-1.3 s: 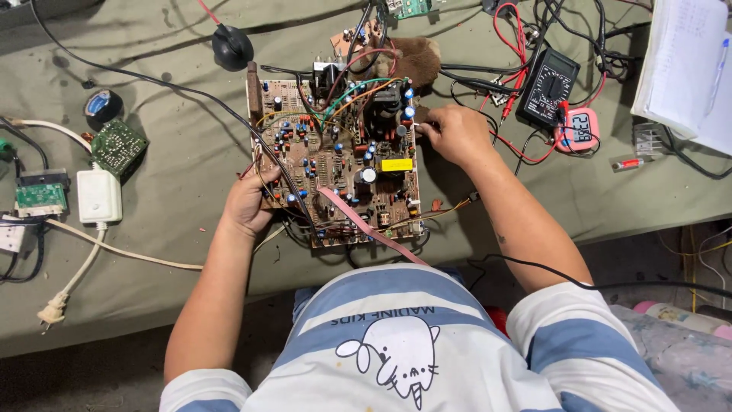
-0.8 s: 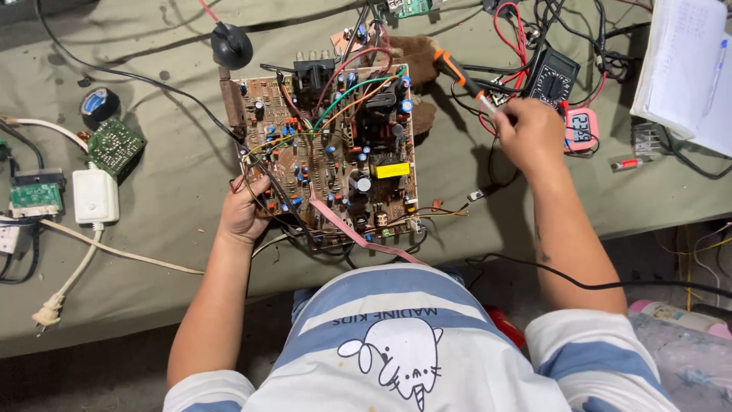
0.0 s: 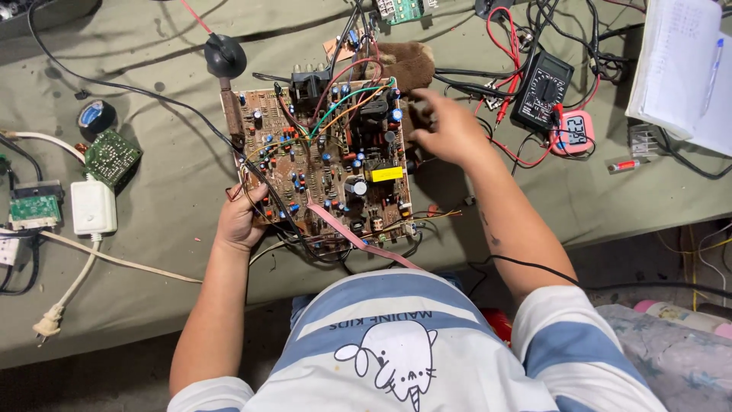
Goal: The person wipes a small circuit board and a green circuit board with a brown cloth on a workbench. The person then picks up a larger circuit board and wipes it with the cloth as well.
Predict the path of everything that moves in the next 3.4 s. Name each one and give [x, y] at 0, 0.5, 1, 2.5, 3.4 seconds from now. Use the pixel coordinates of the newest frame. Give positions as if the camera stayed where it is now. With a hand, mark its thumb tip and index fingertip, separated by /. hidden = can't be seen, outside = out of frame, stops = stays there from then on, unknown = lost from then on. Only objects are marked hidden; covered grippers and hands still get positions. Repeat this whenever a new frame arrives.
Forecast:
brown patterned cloth: [407, 69] [423, 21] [422, 41] stops
orange and black screwdriver: [442, 125] [430, 150] [430, 150] [430, 150] [392, 182]
small copper-colored circuit board: [342, 48] [342, 48] [342, 48] [343, 25] hidden
left hand: [269, 187]/[263, 183] [268, 188]/[268, 181] [271, 188]/[266, 186] [273, 193]/[274, 188] [251, 189]/[258, 172]
right hand: [414, 139]/[413, 101] [480, 2]/outside [419, 117]/[407, 110] [380, 57]/[360, 48] [416, 177]/[420, 168]

